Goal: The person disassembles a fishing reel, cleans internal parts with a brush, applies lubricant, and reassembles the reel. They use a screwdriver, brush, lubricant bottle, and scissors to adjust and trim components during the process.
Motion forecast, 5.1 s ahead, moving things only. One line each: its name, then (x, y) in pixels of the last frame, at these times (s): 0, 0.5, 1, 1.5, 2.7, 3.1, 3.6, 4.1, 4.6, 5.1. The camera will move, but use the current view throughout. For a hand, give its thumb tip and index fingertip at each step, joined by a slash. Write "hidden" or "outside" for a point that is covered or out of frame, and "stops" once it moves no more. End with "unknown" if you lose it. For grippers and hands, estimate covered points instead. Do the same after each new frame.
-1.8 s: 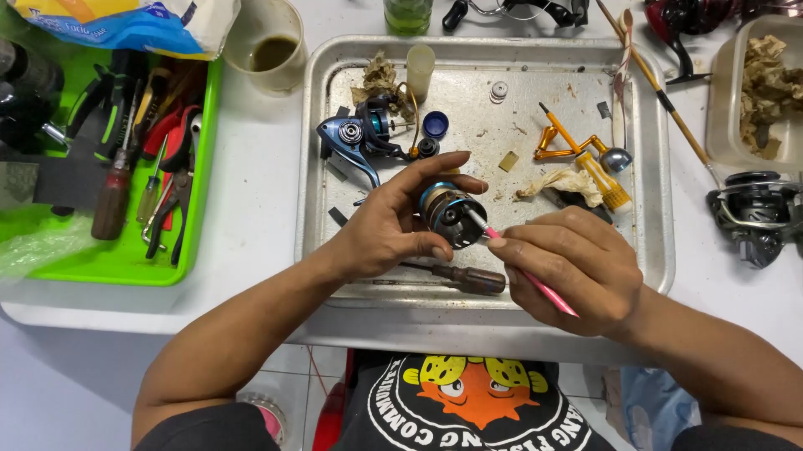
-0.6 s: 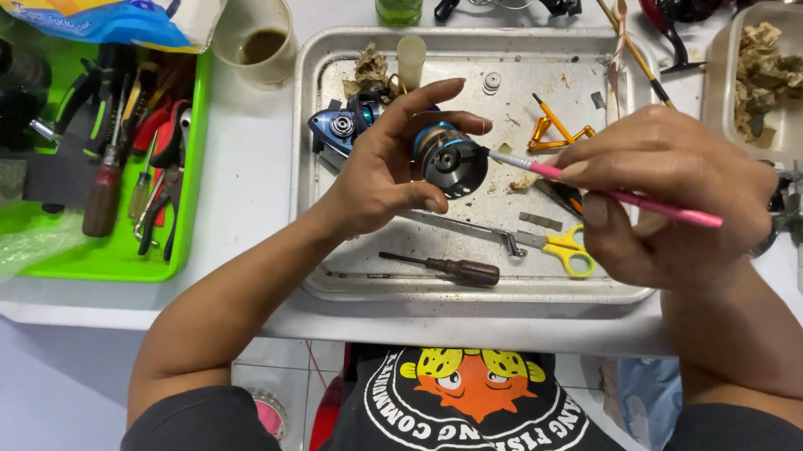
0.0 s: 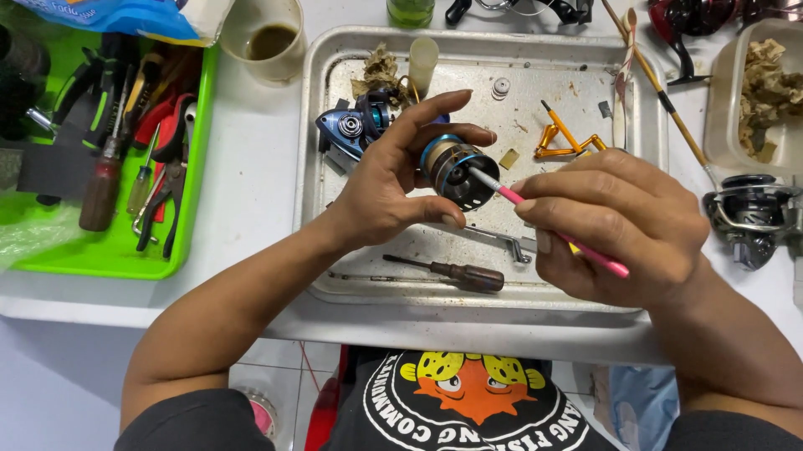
black and blue reel spool: (460, 173) (459, 171) (461, 173) (460, 171) (460, 174) (460, 173) (460, 173) (460, 174) (459, 173) (424, 124)
pink-handled brush: (550, 223) (530, 237) (534, 229) (534, 234) (536, 220) (536, 228) (539, 225) (541, 219) (536, 220) (564, 152)
left hand: (463, 221)/(464, 98) (465, 218)/(461, 97) (465, 227)/(461, 97) (466, 225)/(459, 95) (458, 229)/(457, 95) (463, 226)/(456, 95) (462, 226)/(459, 97) (456, 226)/(457, 96) (456, 223)/(456, 96) (432, 148)/(399, 55)
right hand: (534, 219)/(525, 206) (533, 240)/(512, 222) (527, 227)/(517, 213) (533, 237)/(516, 216) (524, 222)/(511, 208) (526, 235)/(515, 212) (530, 229)/(516, 208) (527, 220)/(522, 206) (522, 216)/(514, 206) (561, 145)/(547, 142)

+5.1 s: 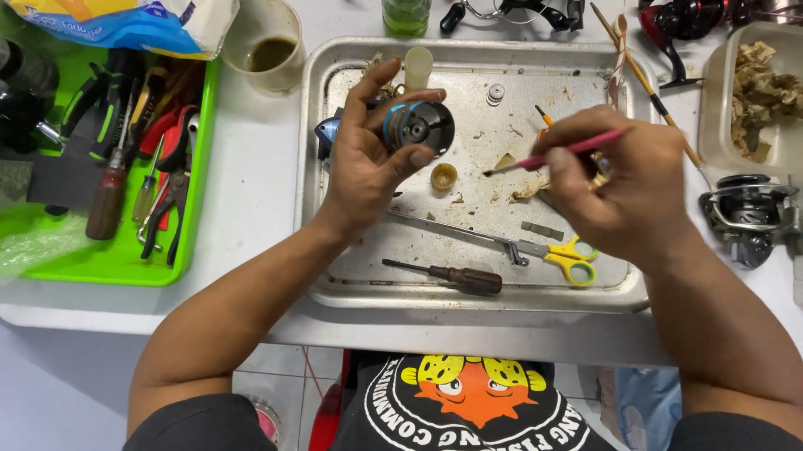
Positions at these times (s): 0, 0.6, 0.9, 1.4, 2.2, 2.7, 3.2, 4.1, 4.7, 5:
black and blue reel spool: (419, 129) (414, 125) (419, 127) (437, 150) (440, 153) (440, 155) (440, 155) (443, 156) (458, 195) (415, 152)
pink-handled brush: (556, 154) (482, 165) (483, 164) (526, 199) (522, 200) (518, 201) (517, 204) (534, 207) (606, 47) (549, 90)
left hand: (426, 152)/(394, 63) (419, 145)/(387, 62) (425, 151)/(390, 63) (437, 194)/(407, 67) (441, 200)/(409, 69) (445, 202)/(410, 72) (445, 202)/(410, 73) (448, 202)/(414, 74) (450, 240)/(455, 99) (417, 159)/(432, 73)
right hand: (553, 148)/(539, 145) (471, 178)/(458, 169) (476, 174)/(466, 165) (526, 201)/(512, 187) (516, 201)/(505, 186) (513, 203)/(500, 188) (511, 206)/(498, 191) (526, 205)/(512, 192) (621, 108)/(576, 68) (553, 129)/(553, 120)

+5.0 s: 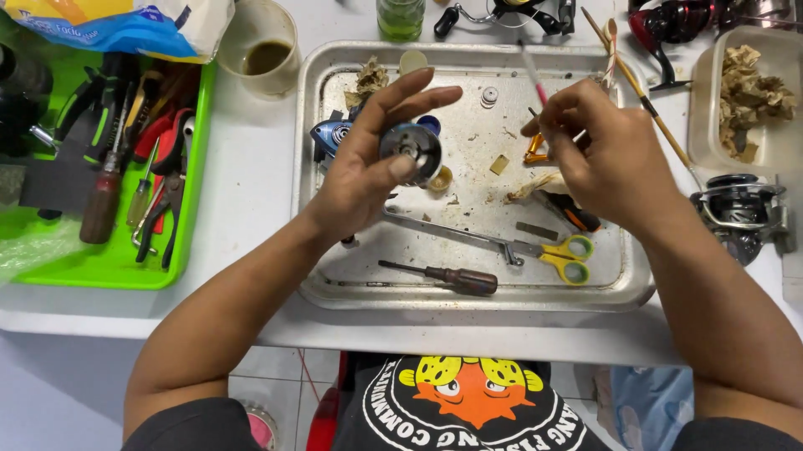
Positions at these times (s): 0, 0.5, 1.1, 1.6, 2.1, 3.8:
black and blue reel spool: (410, 154) (344, 113) (360, 123) (356, 121) (348, 115) outside
pink-handled brush: (541, 94) (484, 135) (470, 135) (481, 190) (491, 187) (491, 187)
blue bottle cap: (429, 125) (429, 125) (429, 125) (429, 125) (429, 125) outside
left hand: (412, 161)/(427, 77) (328, 109)/(375, 48) (345, 121)/(392, 66) (338, 117)/(388, 62) (332, 105)/(378, 58) outside
right hand: (545, 131)/(546, 123) (489, 143)/(499, 131) (472, 139)/(487, 134) (489, 198)/(501, 191) (454, 143)/(445, 114) outside

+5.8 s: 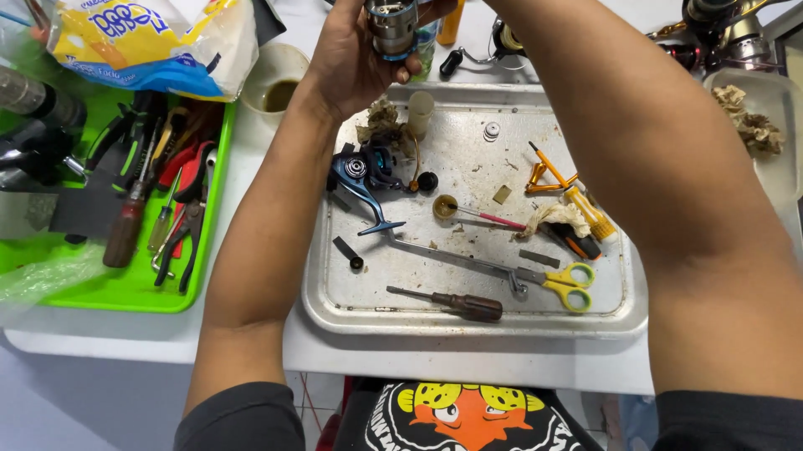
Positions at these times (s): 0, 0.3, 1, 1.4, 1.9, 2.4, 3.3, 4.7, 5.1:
black and blue reel spool: (393, 28) (395, 32) (438, 185) (504, 272) (497, 291) (488, 297) (463, 247) (348, 177) (359, 165)
crumpled stained tissue: (557, 219) (557, 219) (601, 223) (596, 248) (581, 254) (600, 239) (613, 235) (595, 261) (595, 261)
left hand: outside outside/(425, 14) (446, 174)/(496, 104) (524, 277)/(558, 163) (518, 296)/(566, 205) (503, 299)/(557, 213) (472, 272)/(515, 201) (309, 179)/(369, 135) (370, 190)/(370, 135)

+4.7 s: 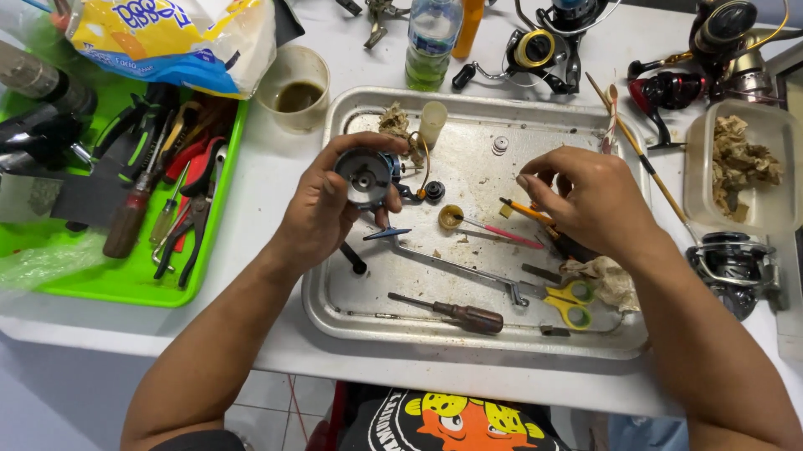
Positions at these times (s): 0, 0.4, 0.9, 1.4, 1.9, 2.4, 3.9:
black and blue reel spool: (364, 178) (374, 167) (387, 203) (389, 209) (401, 215) (400, 213) (405, 207)
orange lubricant bottle: (468, 26) (468, 26) (467, 20) (526, 7) (494, 200) (483, 196) (489, 192)
left hand: (327, 178)/(387, 139) (385, 192)/(387, 138) (407, 242)/(398, 172) (404, 246)/(409, 173) (409, 247)/(409, 186) (414, 239)/(420, 186) (413, 232)/(427, 183)
right hand: (522, 177)/(525, 172) (510, 51)/(519, 50) (472, 5)/outside outside/(538, 7) (506, 218)/(502, 187) (526, 198)/(522, 190) (543, 186)/(526, 184)

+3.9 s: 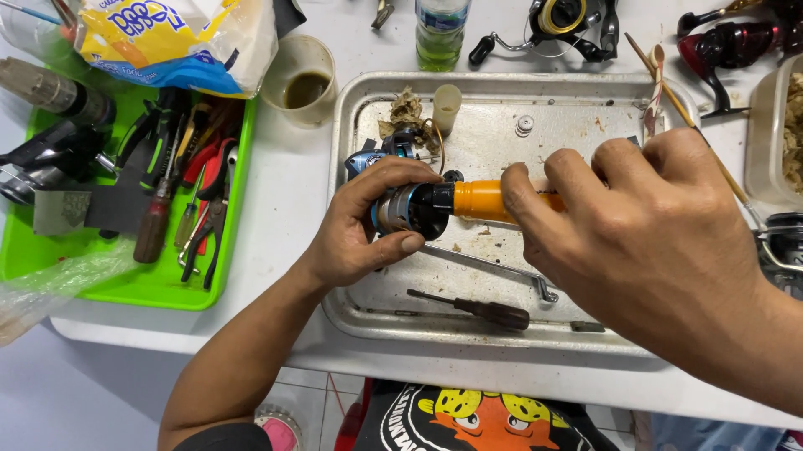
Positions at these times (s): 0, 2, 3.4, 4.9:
black and blue reel spool: (410, 210) (410, 217) (436, 244) (442, 249)
pink-handled brush: (518, 224) (518, 224) (512, 280) (526, 265)
orange lubricant bottle: (496, 200) (470, 16) stops
left hand: (419, 239)/(434, 182) (404, 255)/(416, 190) (434, 270)/(462, 215) (441, 281)/(471, 223)
right hand: (564, 182)/(544, 180) (508, 42)/(543, 27) (492, 280)/(475, 272) (501, 266)/(485, 266)

